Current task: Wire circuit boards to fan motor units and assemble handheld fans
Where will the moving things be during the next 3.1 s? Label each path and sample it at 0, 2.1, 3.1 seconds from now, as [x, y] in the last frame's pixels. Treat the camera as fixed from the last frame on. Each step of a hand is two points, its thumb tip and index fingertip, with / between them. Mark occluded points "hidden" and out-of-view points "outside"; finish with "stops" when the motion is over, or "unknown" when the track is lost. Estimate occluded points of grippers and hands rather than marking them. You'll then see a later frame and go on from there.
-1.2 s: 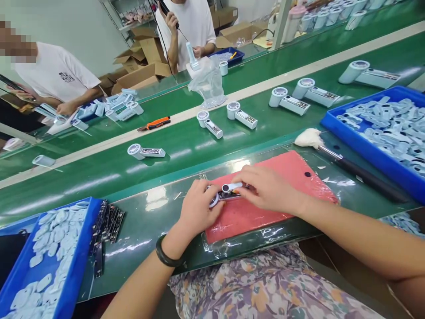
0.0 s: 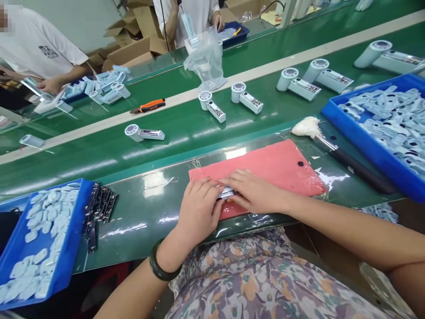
light blue handheld fan body: [224, 195] [176, 120] [176, 120]
light blue handheld fan body: [143, 134] [212, 179] [222, 196]
light blue fan handle cover: hidden [223, 168] [228, 190]
left hand: [220, 197]/[223, 191] [210, 185]/[210, 170] [220, 197]/[218, 195]
right hand: [228, 195]/[217, 185] [230, 169]/[224, 168] [227, 192]/[213, 184]

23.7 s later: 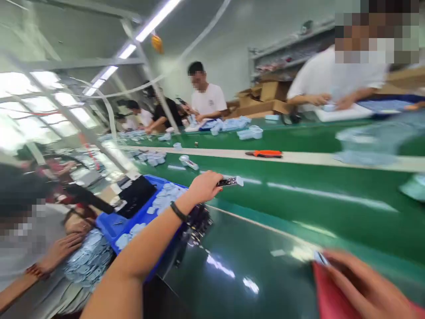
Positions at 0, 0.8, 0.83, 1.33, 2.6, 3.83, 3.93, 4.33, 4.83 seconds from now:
light blue handheld fan body: [226, 182] [373, 307] [373, 308] outside [309, 179] stops
light blue handheld fan body: [189, 162] [189, 162] [189, 162] [189, 162] hidden [266, 190] [327, 245] outside outside
light blue fan handle cover: [321, 259] outside outside outside hidden hidden hidden hidden hidden
left hand: [217, 189]/[219, 182] outside outside outside [319, 179]/[321, 182] [261, 196]/[259, 194] [332, 246]/[329, 246] outside outside
right hand: [323, 258]/[314, 252] outside/[396, 308] outside/[399, 312] outside unknown

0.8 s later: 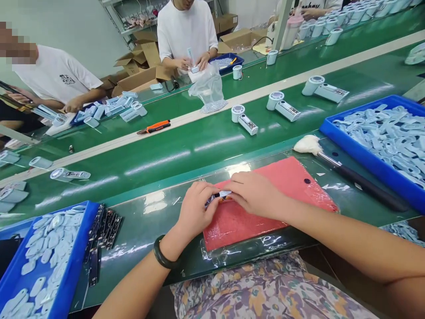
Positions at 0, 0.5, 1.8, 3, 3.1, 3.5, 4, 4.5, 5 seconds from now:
light blue handheld fan body: [218, 198] [227, 211] [187, 140] stops
light blue handheld fan body: [70, 175] [70, 175] hidden [161, 165] [197, 181] [234, 192] [229, 194] [236, 209] [232, 206]
light blue fan handle cover: [224, 193] [230, 206] hidden hidden hidden hidden hidden hidden hidden
light blue fan handle cover: hidden hidden hidden hidden hidden [256, 179] [236, 191] [242, 205] [236, 206]
left hand: [218, 198]/[221, 193] [225, 216]/[225, 208] [183, 139]/[192, 139] [149, 173]/[147, 173] [189, 181]/[190, 182] [229, 200]/[230, 183] [231, 192]/[235, 190] [231, 210]/[237, 204] [234, 212]/[238, 205]
right hand: [229, 192]/[221, 192] [232, 213]/[221, 203] [367, 121]/[357, 120] unknown

